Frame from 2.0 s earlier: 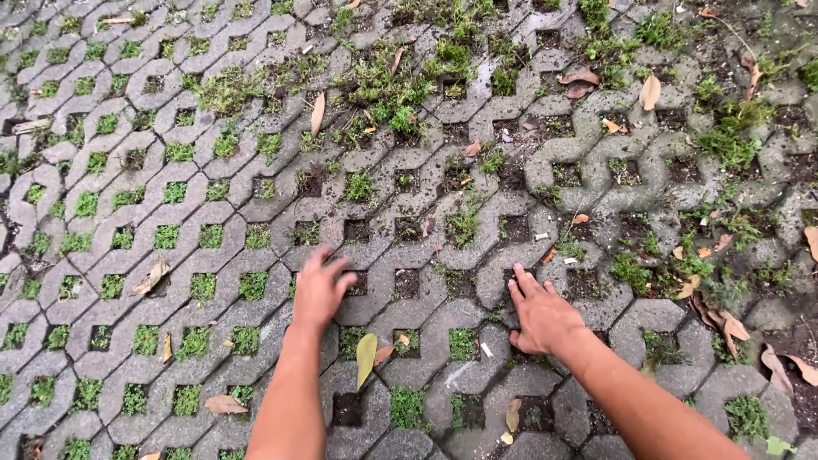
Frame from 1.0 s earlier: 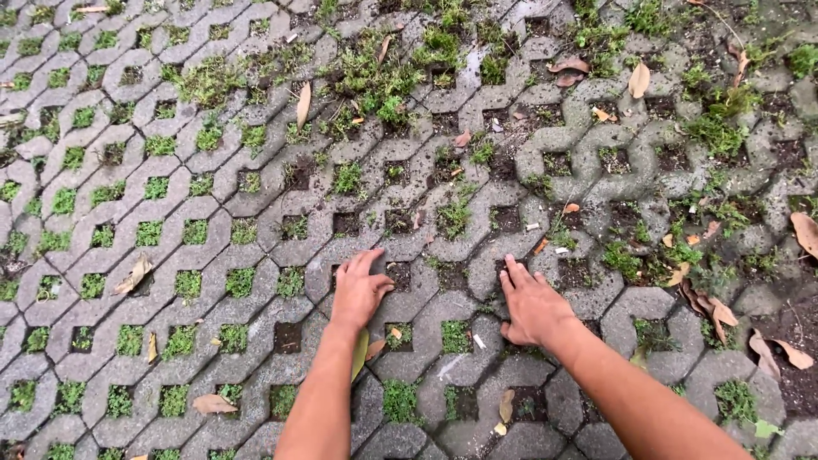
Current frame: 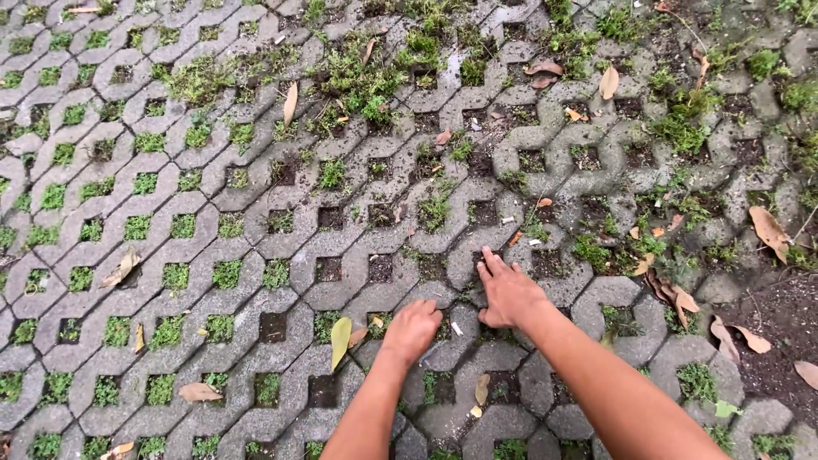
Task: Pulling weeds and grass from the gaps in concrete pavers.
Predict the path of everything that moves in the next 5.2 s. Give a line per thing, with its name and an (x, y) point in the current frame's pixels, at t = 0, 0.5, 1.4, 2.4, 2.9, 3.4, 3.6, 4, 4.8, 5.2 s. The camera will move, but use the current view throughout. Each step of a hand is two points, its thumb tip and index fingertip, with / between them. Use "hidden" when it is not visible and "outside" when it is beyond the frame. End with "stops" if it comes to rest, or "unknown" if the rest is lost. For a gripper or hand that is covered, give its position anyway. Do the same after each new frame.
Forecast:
small green weed tuft with roots: (276, 272) (276, 272) (276, 272) (276, 272) (276, 272) (276, 272) (276, 272) (276, 272) (279, 226) (295, 215)
left hand: (431, 324)/(432, 322) (441, 348)/(452, 327) (433, 334)/(429, 308) (428, 311)/(429, 308) (423, 345)/(432, 329) (428, 335)/(429, 335) (442, 315)/(435, 310) (298, 273)/(271, 253) (270, 226)/(271, 213) (294, 292)/(284, 277)

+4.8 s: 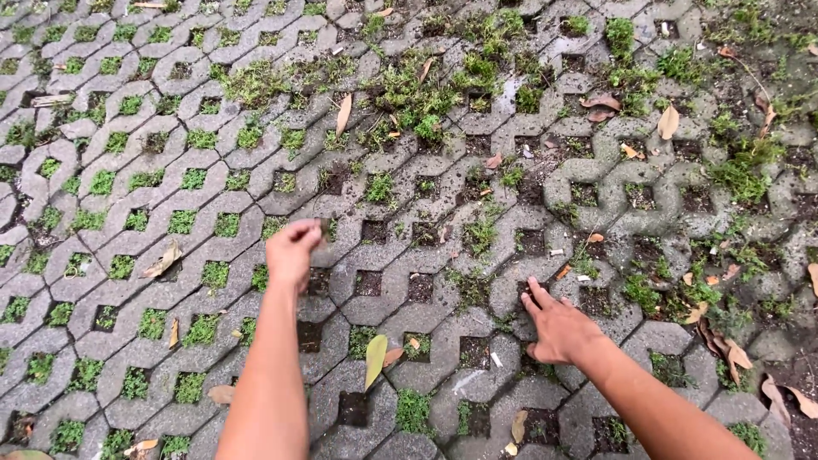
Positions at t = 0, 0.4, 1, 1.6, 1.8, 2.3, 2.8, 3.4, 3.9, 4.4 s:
small green weed tuft with roots: (325, 231) (340, 221) (340, 221) (340, 221) (340, 221) (407, 238) (424, 232) hidden hidden hidden
left hand: (319, 230)/(321, 218) (333, 299)/(324, 282) (333, 242)/(310, 235) (310, 232)/(308, 229) (326, 189)/(322, 184) (385, 236)/(389, 222) (385, 208)/(352, 189) (510, 255)/(509, 228) (330, 294)/(315, 266) (368, 314)/(325, 285)
right hand: (529, 348)/(527, 292) (529, 351)/(527, 294) (529, 346)/(526, 291) (535, 352)/(529, 292) (535, 348)/(527, 289) (533, 352)/(528, 292) (533, 354)/(528, 295) (533, 360)/(527, 300) (545, 360)/(538, 299) (542, 380)/(535, 319)

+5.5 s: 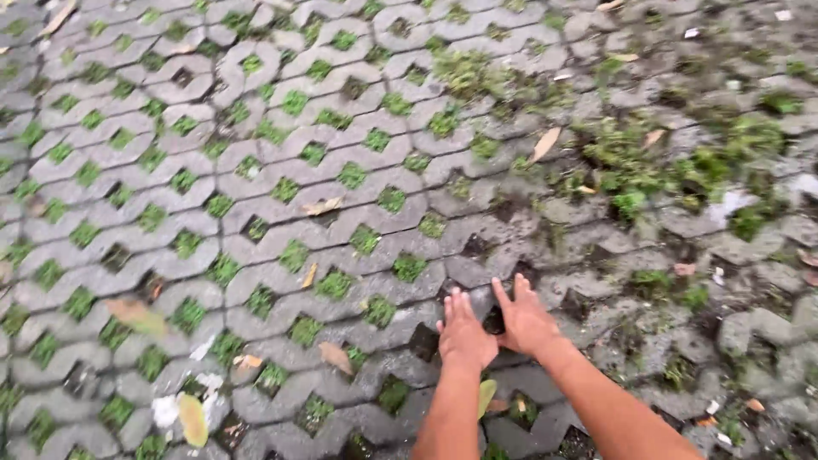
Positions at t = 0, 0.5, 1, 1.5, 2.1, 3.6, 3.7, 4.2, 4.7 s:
dense leafy green weed clump: (408, 267) (408, 267) (408, 267) (412, 265) (428, 228) stops
left hand: (499, 338)/(456, 294) (444, 334)/(437, 312) (420, 276)/(400, 252) (412, 271)/(410, 264) (404, 270)/(393, 247) (431, 272)/(416, 269) (428, 269)/(419, 268) (400, 263)/(395, 247) (401, 232)/(401, 230)

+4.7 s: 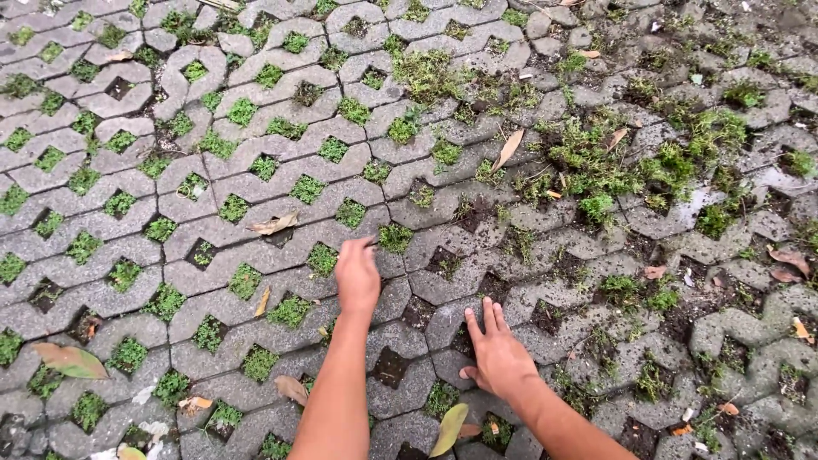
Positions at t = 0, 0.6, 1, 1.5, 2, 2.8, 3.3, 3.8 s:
dense leafy green weed clump: (395, 238) (412, 228) hidden hidden hidden hidden hidden hidden
left hand: (365, 248)/(365, 246) (407, 234)/(408, 225) (436, 251)/(423, 225) (400, 234)/(397, 230) (330, 212)/(315, 202) (348, 218)/(348, 215) (392, 337)/(381, 342) (624, 376)/(639, 337)
right hand: (463, 377)/(470, 309) (461, 373)/(469, 307) (462, 377)/(470, 309) (460, 380)/(469, 310) (464, 378)/(472, 310) (466, 382)/(473, 314) (461, 379)/(480, 341) (563, 409)/(542, 414)

